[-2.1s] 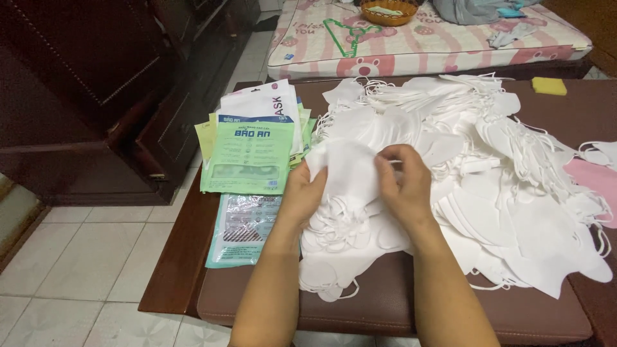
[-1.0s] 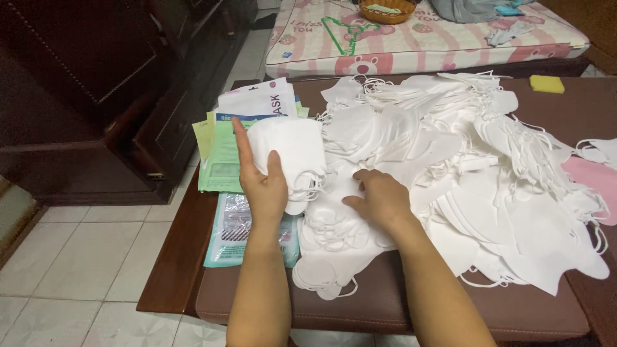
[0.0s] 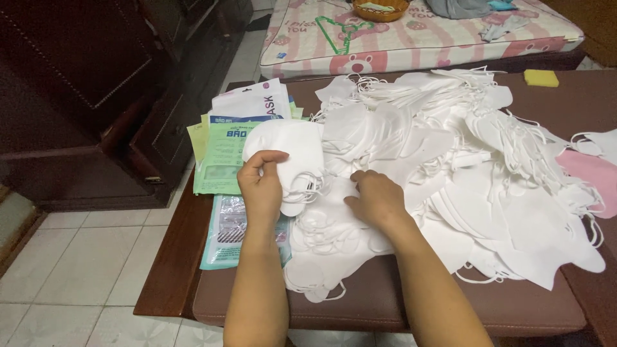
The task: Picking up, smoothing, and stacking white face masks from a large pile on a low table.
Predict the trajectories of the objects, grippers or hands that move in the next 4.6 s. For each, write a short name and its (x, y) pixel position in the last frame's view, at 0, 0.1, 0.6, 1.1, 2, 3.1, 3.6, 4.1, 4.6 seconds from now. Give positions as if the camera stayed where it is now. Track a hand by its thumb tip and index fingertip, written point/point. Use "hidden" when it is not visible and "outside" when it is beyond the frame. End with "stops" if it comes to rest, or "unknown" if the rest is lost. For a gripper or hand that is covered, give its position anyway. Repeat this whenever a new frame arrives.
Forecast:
stack of white face masks: (287, 158) (287, 159) (291, 162) (291, 161) (293, 157) (298, 163) (289, 156) (307, 178) (291, 158)
white face mask: (337, 200) (338, 199) (341, 168) (295, 157) hidden hidden hidden hidden hidden
white face mask: hidden hidden hidden hidden (330, 205) (316, 170) (292, 153) hidden hidden
white face mask: hidden hidden hidden hidden hidden hidden (329, 206) (342, 184) (294, 156)
left hand: (272, 163)/(287, 157) (272, 164)/(288, 158) (282, 157)/(292, 150) (271, 158)/(248, 125) (276, 157)/(285, 146) (284, 161)/(278, 153) (272, 156)/(276, 142) (293, 156)/(307, 159) (270, 153)/(247, 133)
right hand: (355, 199)/(357, 180) (357, 196)/(357, 183) (376, 155)/(378, 149) (341, 197)/(347, 177) (348, 203)/(347, 190) (351, 169)/(351, 169) (349, 206)/(348, 192) (361, 168)/(361, 162) (348, 201)/(348, 181)

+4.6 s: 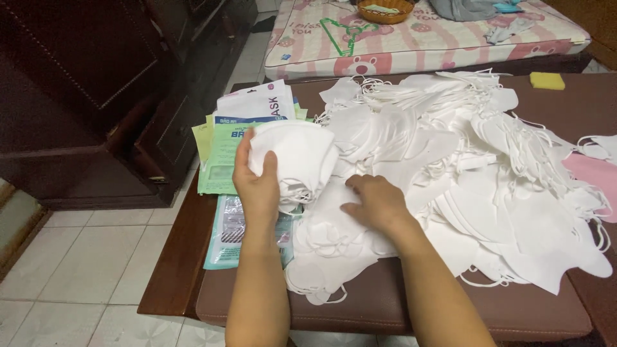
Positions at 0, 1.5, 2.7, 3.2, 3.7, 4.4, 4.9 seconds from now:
stack of white face masks: (294, 159) (297, 159) (332, 182) (296, 158) (287, 155) (313, 174) (295, 162)
white face mask: hidden hidden hidden (330, 214) (335, 204) (346, 189) (295, 167)
left hand: (273, 154)/(250, 133) (275, 156)/(256, 131) (324, 166)/(323, 167) (272, 146)/(269, 143) (268, 145)/(263, 142) (305, 161)/(321, 158) (266, 147)/(267, 146)
right hand: (351, 202)/(350, 183) (352, 197)/(354, 176) (368, 159)/(368, 157) (352, 207)/(352, 184) (360, 180)/(358, 172) (378, 158)/(382, 148) (360, 181)/(360, 166)

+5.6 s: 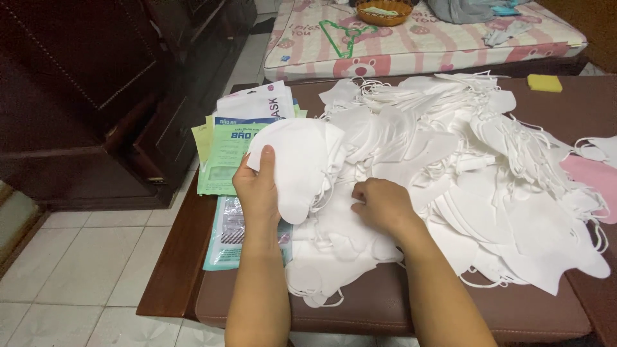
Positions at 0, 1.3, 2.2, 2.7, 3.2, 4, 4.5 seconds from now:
stack of white face masks: (298, 162) (296, 161) (293, 159) (338, 194) (342, 186) (359, 172) (339, 208)
white face mask: hidden (346, 216) (360, 180) (346, 194) hidden hidden hidden
left hand: (269, 146)/(270, 147) (267, 146)/(264, 145) (267, 145)/(262, 146) (332, 164)/(329, 169) (321, 164)/(311, 158) (319, 180)/(305, 152) (348, 230)/(327, 184)
right hand: (359, 209)/(357, 197) (357, 209)/(358, 182) (381, 168)/(384, 159) (353, 174)/(365, 145) (377, 170)/(371, 147) (369, 194)/(370, 188) (346, 236)/(348, 216)

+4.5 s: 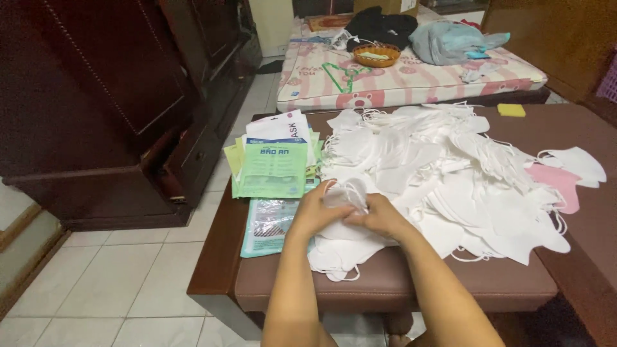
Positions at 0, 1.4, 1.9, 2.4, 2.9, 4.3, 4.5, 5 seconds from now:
stack of white face masks: (344, 200) (304, 191) (305, 196) (332, 201) (313, 195) (319, 203) (336, 205) (316, 200)
white face mask: hidden (354, 197) (363, 187) (338, 193) (314, 190) hidden hidden hidden
white face mask: hidden hidden hidden hidden (360, 199) (355, 190) (339, 201) (317, 197)
left hand: (352, 213)/(334, 182) (292, 192)/(289, 190) (300, 199)/(290, 182) (324, 194)/(314, 189) (304, 198)/(299, 184) (308, 184)/(311, 186) (326, 191)/(324, 194) (307, 198)/(281, 175)
right hand: (350, 223)/(350, 209) (358, 210)/(374, 186) (383, 182)/(386, 175) (361, 187)/(367, 169) (372, 208)/(384, 189) (380, 181)/(377, 178) (359, 189)/(357, 188) (368, 207)/(381, 188)

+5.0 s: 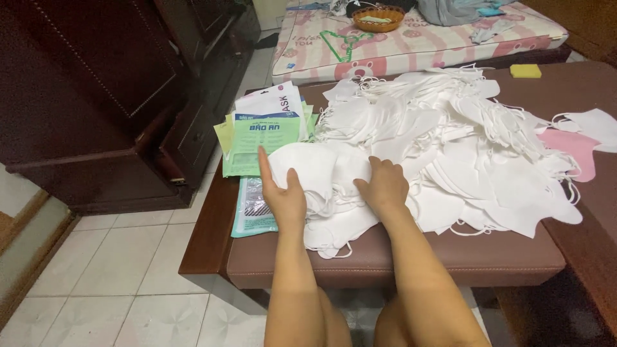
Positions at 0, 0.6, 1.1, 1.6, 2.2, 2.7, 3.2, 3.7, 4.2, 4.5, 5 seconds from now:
stack of white face masks: (303, 173) (302, 171) (299, 170) (293, 169) (308, 174) (308, 173) (292, 167) (306, 176) (309, 173) (310, 175) (315, 182)
white face mask: hidden (350, 171) (350, 171) (351, 149) (311, 172) hidden hidden hidden hidden hidden hidden
small bunch of white face masks: hidden hidden hidden hidden hidden (351, 173) (354, 154) (345, 171) (363, 159) (342, 169) (344, 169)
left hand: (293, 171)/(265, 148) (295, 173)/(297, 159) (292, 173)/(293, 159) (288, 163)/(286, 157) (301, 168)/(284, 162) (298, 172)/(300, 160) (284, 171)/(283, 158) (290, 159)/(299, 160) (296, 170)/(278, 148) (309, 173)/(313, 165) (316, 172)/(315, 171)
right hand: (361, 180)/(374, 160) (366, 181)/(376, 163) (369, 176)/(375, 165) (384, 144)/(385, 142) (359, 181)/(369, 164) (361, 183)/(367, 173) (385, 145)/(385, 139) (370, 147)/(368, 146) (379, 144)/(375, 144) (366, 147)/(362, 149) (374, 147)/(367, 147)

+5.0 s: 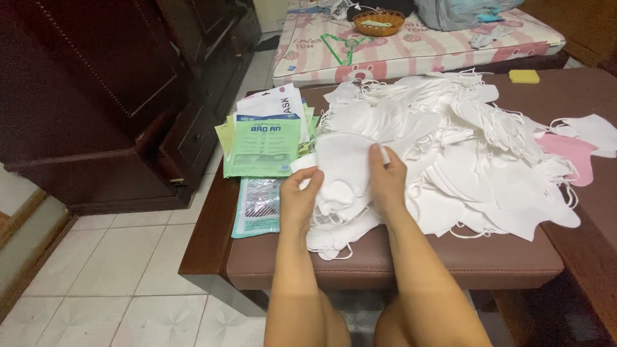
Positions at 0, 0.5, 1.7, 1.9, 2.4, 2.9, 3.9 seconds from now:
stack of white face masks: (316, 183) (342, 181) (308, 169) (294, 163) (287, 163) (309, 177) (323, 184)
white face mask: hidden hidden hidden (343, 170) (342, 170) (331, 151) (324, 180)
left hand: (317, 172)/(317, 171) (330, 174)/(323, 173) (291, 170)/(285, 156) (272, 169)/(267, 160) (264, 170)/(258, 162) (280, 159)/(290, 161) (295, 162)/(303, 168)
right hand: (375, 148)/(369, 148) (383, 143)/(377, 141) (367, 154)/(371, 146) (353, 177)/(362, 166) (356, 180)/(355, 178) (354, 160)/(352, 154) (343, 167)/(347, 160)

